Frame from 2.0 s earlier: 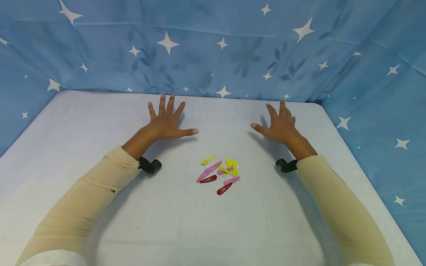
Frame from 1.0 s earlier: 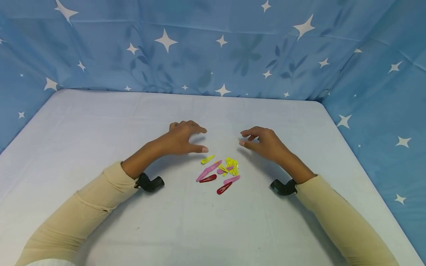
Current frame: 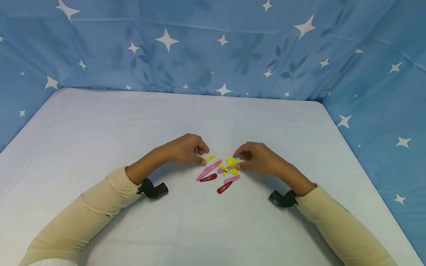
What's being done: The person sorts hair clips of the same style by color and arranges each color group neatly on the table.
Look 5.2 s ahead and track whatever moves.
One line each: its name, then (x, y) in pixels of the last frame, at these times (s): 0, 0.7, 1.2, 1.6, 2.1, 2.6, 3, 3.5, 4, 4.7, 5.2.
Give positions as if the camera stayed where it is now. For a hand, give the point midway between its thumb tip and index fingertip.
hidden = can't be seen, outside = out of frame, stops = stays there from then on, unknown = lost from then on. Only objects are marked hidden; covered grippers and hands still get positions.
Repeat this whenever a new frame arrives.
yellow hair clip: (210, 158) (210, 160) (210, 161) (210, 155) (206, 150) (204, 145) (204, 138) (205, 134) (207, 130) stops
yellow hair clip: (236, 167) (238, 163) (238, 161) (239, 158) (238, 153) (236, 146) (232, 141) (227, 135) (221, 129) (215, 125) (214, 127)
left hand: (210, 159) (207, 158) (206, 159) (208, 152) (208, 145) (209, 138) (210, 132) (211, 128) (213, 124) stops
right hand: (239, 163) (241, 161) (242, 158) (242, 156) (240, 150) (237, 142) (233, 138) (230, 131) (225, 124) (219, 122) (218, 122)

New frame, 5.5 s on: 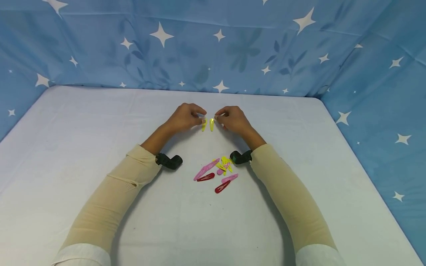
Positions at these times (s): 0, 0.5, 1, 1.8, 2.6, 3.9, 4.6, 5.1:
yellow hair clip: (232, 163) (232, 163) (232, 163) (234, 162) (235, 159) (224, 125) (218, 124) (217, 125)
right hand: (219, 117) (218, 123) (224, 137) (234, 160) (236, 158) (226, 121) (221, 120) (220, 121)

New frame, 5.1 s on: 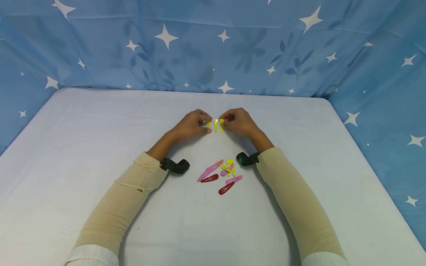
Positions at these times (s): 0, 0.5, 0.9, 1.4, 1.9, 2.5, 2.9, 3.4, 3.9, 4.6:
yellow hair clip: (226, 168) (226, 168) (226, 168) (226, 168) (226, 168) (226, 168) (225, 166) (223, 162) (225, 157) (228, 148)
right hand: (224, 122) (224, 122) (224, 119) (227, 122) (225, 139) (225, 159) (223, 161) (223, 164) (225, 156) (228, 145)

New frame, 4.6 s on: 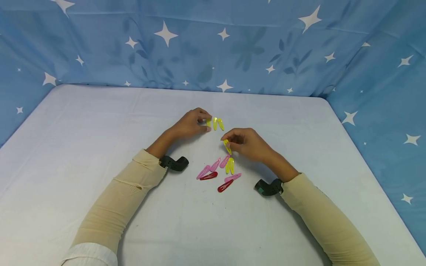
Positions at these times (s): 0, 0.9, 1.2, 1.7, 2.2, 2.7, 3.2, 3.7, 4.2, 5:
yellow hair clip: (228, 146) (226, 133) (229, 129) (229, 124) stops
right hand: (227, 144) (227, 129) (230, 124) (230, 120) (229, 119) (229, 120) (229, 120) (232, 118) (231, 119) (229, 128)

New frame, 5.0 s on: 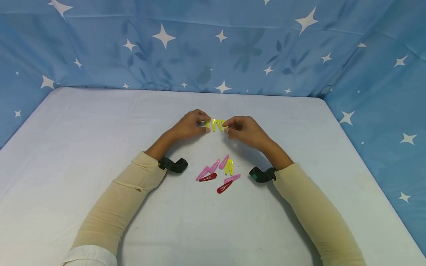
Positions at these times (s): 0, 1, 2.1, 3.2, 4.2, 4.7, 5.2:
yellow hair clip: (231, 167) (231, 167) (230, 164) (233, 159) (235, 144) (235, 133) (232, 124)
right hand: (228, 129) (235, 157) (233, 166) (234, 158) (237, 141) (237, 130) (235, 120)

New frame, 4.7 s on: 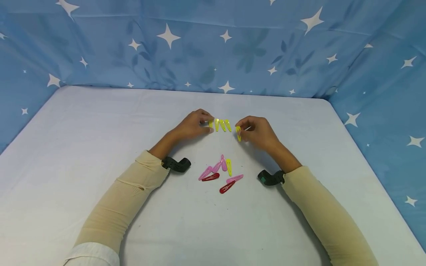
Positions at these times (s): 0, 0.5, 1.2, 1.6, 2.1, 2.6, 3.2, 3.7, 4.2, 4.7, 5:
yellow hair clip: (238, 133) (236, 124) stops
right hand: (241, 131) (238, 120) (237, 121) (237, 121) (238, 118) (241, 122) (241, 134) (235, 146) (234, 152) (232, 161) (230, 165)

